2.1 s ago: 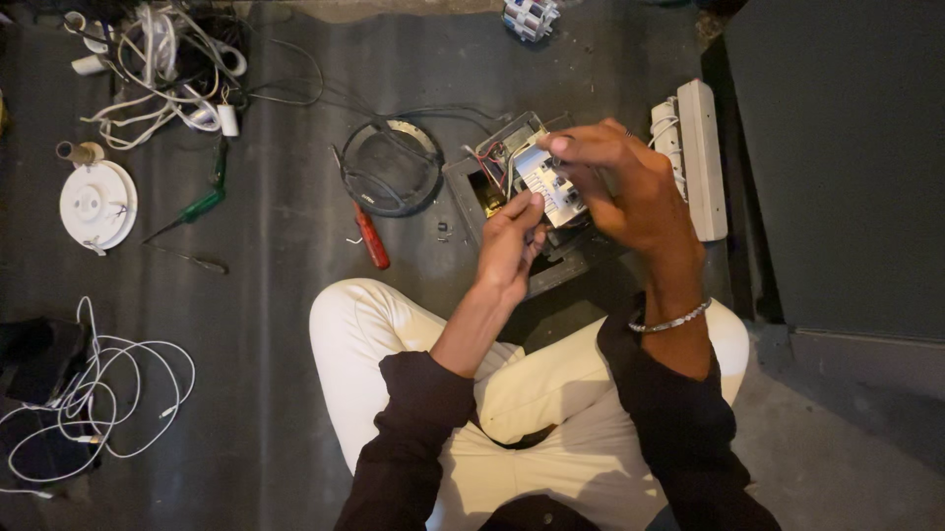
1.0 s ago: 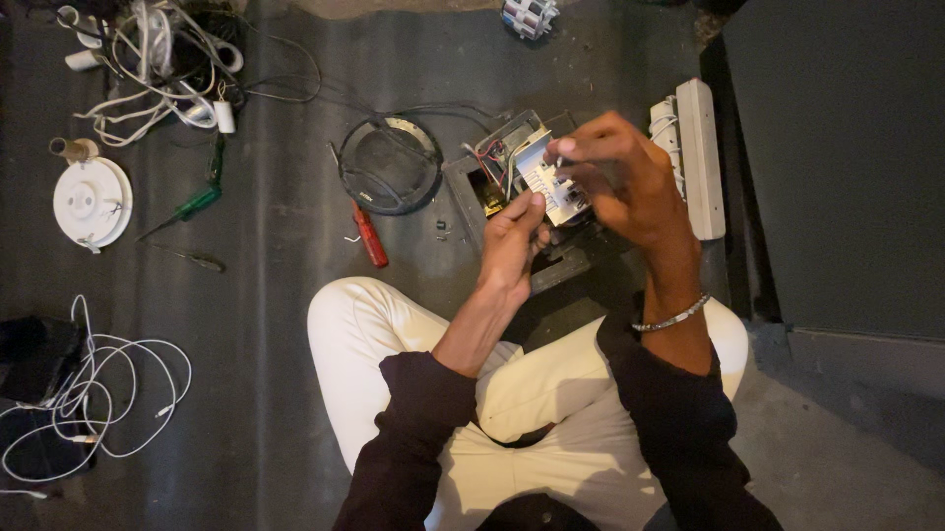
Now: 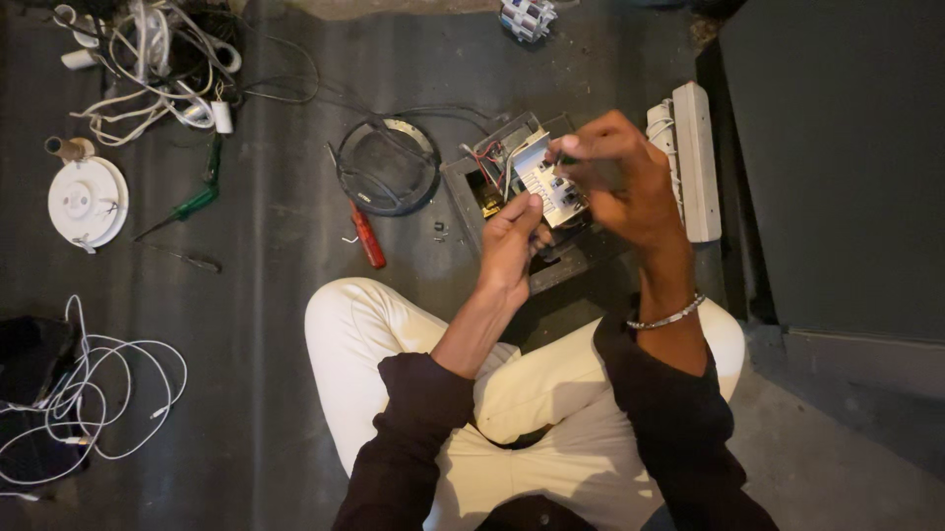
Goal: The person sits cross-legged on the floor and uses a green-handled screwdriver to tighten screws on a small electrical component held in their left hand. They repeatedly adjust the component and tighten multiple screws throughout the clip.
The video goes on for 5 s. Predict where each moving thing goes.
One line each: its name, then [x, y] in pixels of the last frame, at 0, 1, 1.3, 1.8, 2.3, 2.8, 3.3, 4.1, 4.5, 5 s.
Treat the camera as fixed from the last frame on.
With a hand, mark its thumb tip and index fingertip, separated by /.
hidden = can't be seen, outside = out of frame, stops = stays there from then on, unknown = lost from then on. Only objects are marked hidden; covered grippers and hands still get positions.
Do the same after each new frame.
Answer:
green-handled screwdriver: [569, 156] [583, 138] [570, 143] [568, 137] [564, 130] [560, 124] [552, 124] stops
left hand: [539, 201]/[549, 193] [539, 199]/[548, 202] [542, 200]/[551, 198] [537, 198]/[548, 190] [530, 191]/[546, 198] [424, 181]/[429, 182] [429, 216]/[426, 214] [428, 222]/[424, 221] [425, 220]/[428, 206] [429, 223]/[429, 209]
right hand: [572, 166]/[572, 140] [571, 152]/[594, 118] [569, 156]/[575, 122] [560, 150]/[574, 109] [554, 155]/[576, 95] [547, 153]/[569, 100] [540, 153]/[560, 98] [534, 153]/[558, 97] stops

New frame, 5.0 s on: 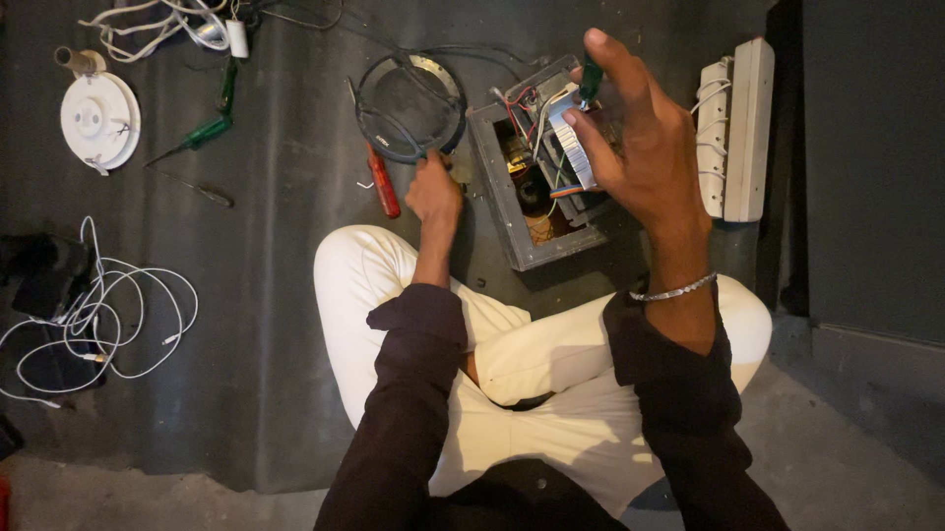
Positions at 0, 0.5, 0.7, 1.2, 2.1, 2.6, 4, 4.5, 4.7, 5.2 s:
green-handled screwdriver: [589, 80] [589, 80] [591, 80] [586, 81] [572, 147] [572, 153] [555, 155] [589, 143] [585, 143] [575, 166]
white and blue electrical panel: [573, 142] [572, 144] [572, 144] [569, 144] [564, 168] [572, 170] [586, 175] [583, 164] [584, 164] [582, 153]
left hand: [442, 175]/[444, 159] [452, 180]/[451, 165] [455, 182]/[445, 157] [467, 170]/[462, 165] [533, 165]/[533, 149] [531, 169]/[529, 163] [530, 162]/[538, 156] [541, 160]/[537, 153] [543, 159]/[539, 152] [537, 164]/[537, 156]
right hand: [564, 111]/[603, 42] [565, 117]/[601, 43] [565, 118]/[603, 46] [561, 119]/[597, 45] [562, 158]/[575, 134] [563, 170]/[569, 150] [563, 162]/[563, 141] [567, 160]/[567, 134] [560, 161]/[563, 137] [583, 166]/[564, 143]

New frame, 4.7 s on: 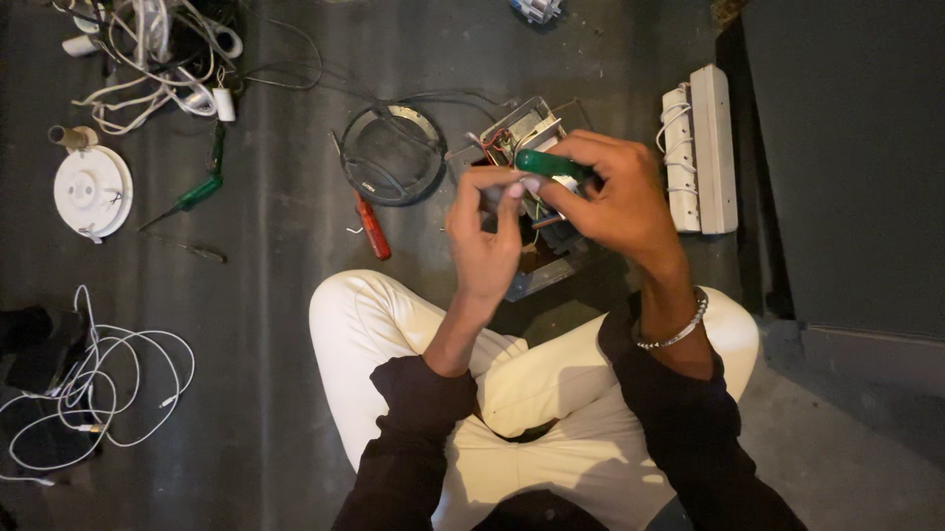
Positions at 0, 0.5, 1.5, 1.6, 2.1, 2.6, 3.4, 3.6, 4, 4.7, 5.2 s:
green-handled screwdriver: [554, 165] [547, 187] [556, 175] [556, 176] [555, 172] [544, 176] [547, 170] [548, 170] [552, 176] stops
right hand: [534, 183]/[534, 162] [554, 186]/[535, 167] [543, 187]/[535, 164] [543, 187]/[535, 165] [540, 180]/[534, 157] [535, 184]/[527, 157] [530, 183]/[528, 162] [528, 186]/[526, 164] [532, 184]/[527, 159] stops

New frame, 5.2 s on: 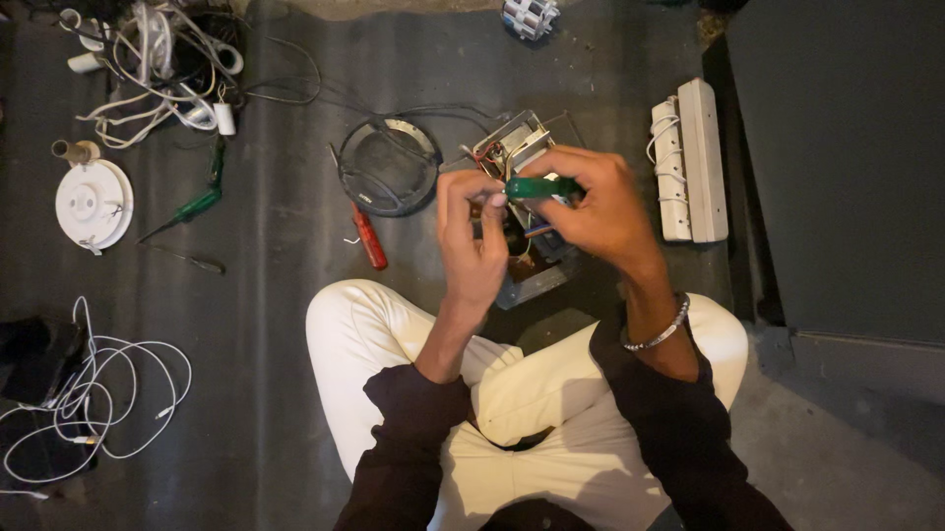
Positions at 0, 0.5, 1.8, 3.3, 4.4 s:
green-handled screwdriver: [543, 189] [546, 188] [533, 192] [524, 179] [539, 175]

